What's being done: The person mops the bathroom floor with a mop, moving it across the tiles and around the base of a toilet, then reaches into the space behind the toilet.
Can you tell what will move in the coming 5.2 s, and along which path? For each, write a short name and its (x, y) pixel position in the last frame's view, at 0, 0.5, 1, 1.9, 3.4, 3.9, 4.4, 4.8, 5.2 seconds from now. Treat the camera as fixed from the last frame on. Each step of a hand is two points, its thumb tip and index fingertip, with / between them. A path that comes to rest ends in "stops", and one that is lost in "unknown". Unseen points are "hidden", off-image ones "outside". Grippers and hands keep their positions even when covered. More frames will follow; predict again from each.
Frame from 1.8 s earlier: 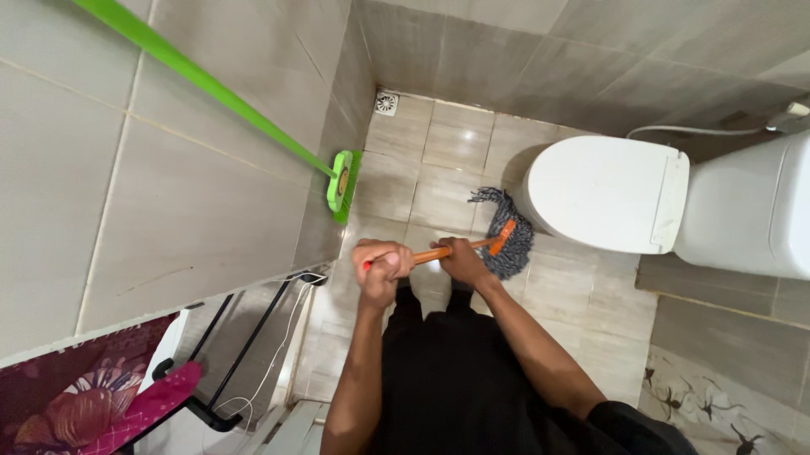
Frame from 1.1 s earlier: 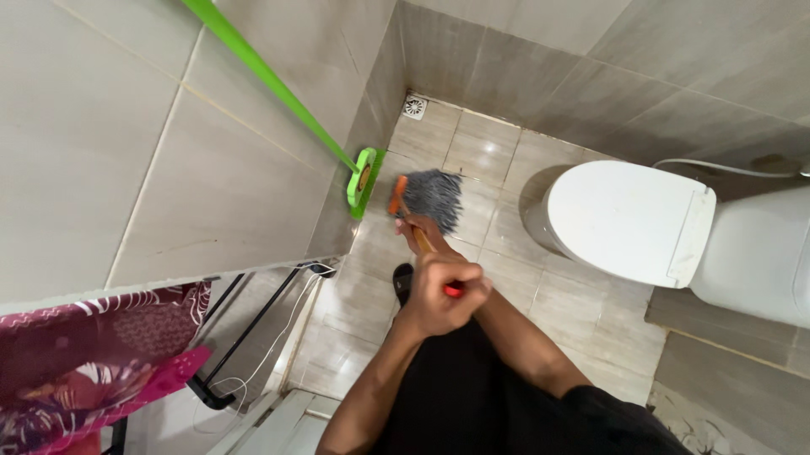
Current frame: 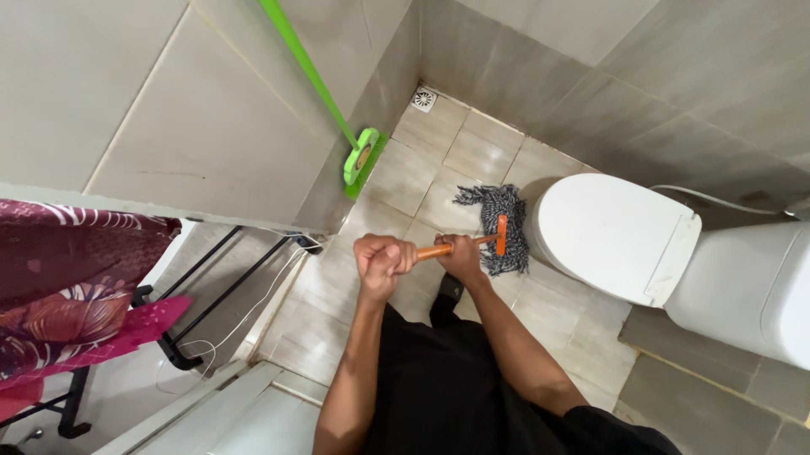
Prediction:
orange-handled string mop: (497, 236) (407, 236) (303, 237) (553, 361) (514, 336) (623, 394) (502, 348) (346, 271) (385, 301)
left hand: (393, 243)/(384, 268) (291, 281)/(280, 307) (288, 328)/(261, 345) (481, 323)/(474, 335) (436, 413)/(420, 412) (516, 366)/(513, 384) (403, 375)/(392, 386) (343, 356)/(320, 361) (334, 379)/(309, 382)
right hand: (434, 238)/(439, 247) (355, 254)/(370, 265) (299, 258)/(315, 270) (497, 321)/(500, 318) (430, 319)/(434, 319) (539, 354)/(535, 344) (426, 322)/(431, 316) (323, 283)/(329, 283) (344, 293)/(354, 296)

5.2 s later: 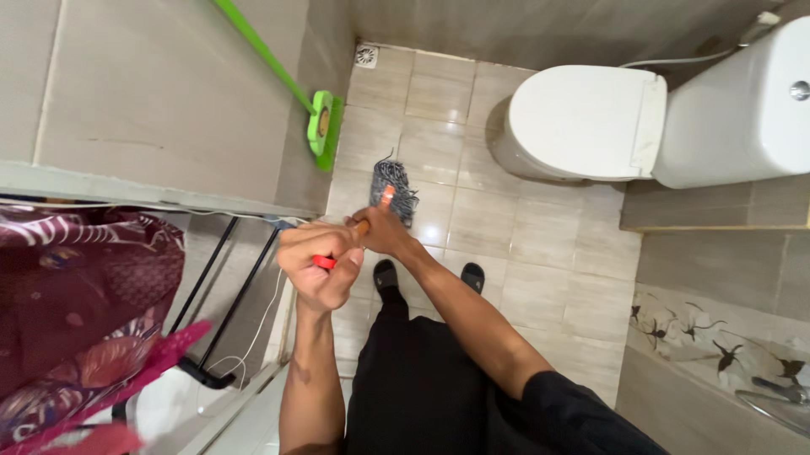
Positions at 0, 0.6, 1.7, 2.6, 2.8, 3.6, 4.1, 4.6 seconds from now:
orange-handled string mop: (386, 201) (602, 246) (327, 227) (584, 303) (615, 308) (383, 276) (392, 273) (543, 293)
left hand: (357, 248)/(333, 264) (521, 240)/(508, 257) (366, 278)/(352, 294) (504, 326)/(498, 343) (538, 335)/(530, 348) (357, 346)/(333, 355) (380, 354)/(343, 352) (470, 357)/(454, 353)
right hand: (345, 225)/(356, 228) (527, 237)/(527, 237) (338, 248)/(341, 244) (511, 287)/(513, 286) (532, 292)/(540, 300) (360, 269)/(360, 267) (373, 281)/(376, 270) (487, 277)/(495, 281)

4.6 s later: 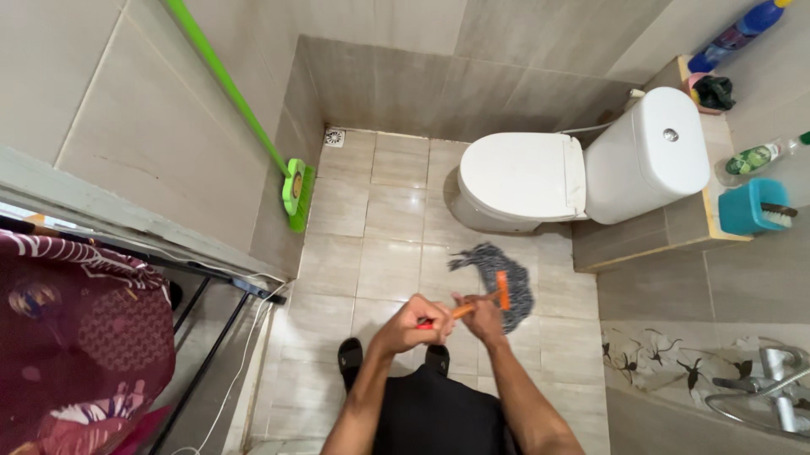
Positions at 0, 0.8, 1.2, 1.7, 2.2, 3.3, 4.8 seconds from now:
orange-handled string mop: (501, 292) (476, 281) (300, 260) (342, 265) (521, 300) (314, 281) (475, 297)
left hand: (441, 336)/(426, 335) (363, 302)/(347, 326) (284, 301)/(248, 326) (269, 289)/(262, 320) (416, 296)/(413, 313) (343, 308)/(309, 330) (352, 294)/(349, 315)
right hand: (454, 298)/(462, 303) (393, 298)/(406, 308) (278, 294)/(289, 301) (298, 290)/(312, 300) (458, 309)/(450, 302) (319, 300)/(315, 301) (389, 298)/(398, 306)

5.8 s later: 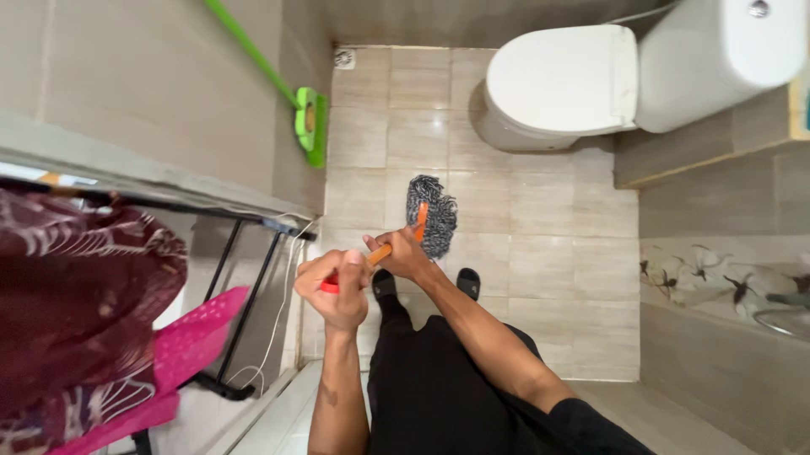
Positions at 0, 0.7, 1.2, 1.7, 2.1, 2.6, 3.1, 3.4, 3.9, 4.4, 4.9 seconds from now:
orange-handled string mop: (421, 222) (541, 233) (502, 238) (376, 219) (355, 233) (406, 216) (524, 190) (469, 195) (325, 202) (355, 193) (557, 199)
left hand: (351, 249)/(359, 278) (485, 256)/(478, 238) (474, 250)/(474, 231) (411, 230)/(407, 225) (412, 227)/(412, 225) (464, 224)/(467, 225) (534, 228)/(533, 226) (515, 221)/(504, 223) (419, 214)/(405, 227) (428, 220)/(416, 227) (561, 256)/(541, 249)
right hand: (364, 236)/(376, 251) (480, 250)/(487, 245) (414, 230)/(428, 251) (364, 237)/(389, 251) (399, 230)/(430, 260) (497, 216)/(520, 257) (518, 219)/(557, 249) (522, 212)/(549, 239) (433, 225)/(459, 236) (445, 224)/(477, 249) (598, 256)/(625, 297)

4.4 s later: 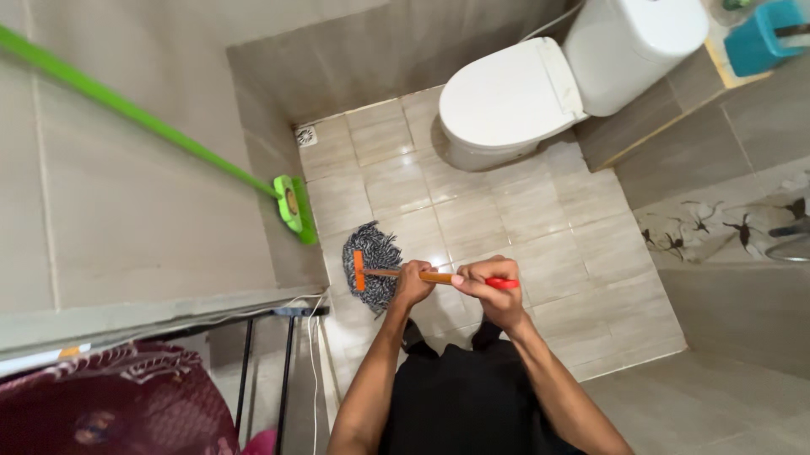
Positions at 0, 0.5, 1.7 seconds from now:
orange-handled string mop: (363, 270) (549, 218) (371, 230)
left hand: (436, 268)/(426, 278) (571, 263)/(550, 262) (454, 258)/(447, 258)
right hand: (458, 279)/(495, 293) (609, 269)/(648, 299) (535, 236)/(540, 266)

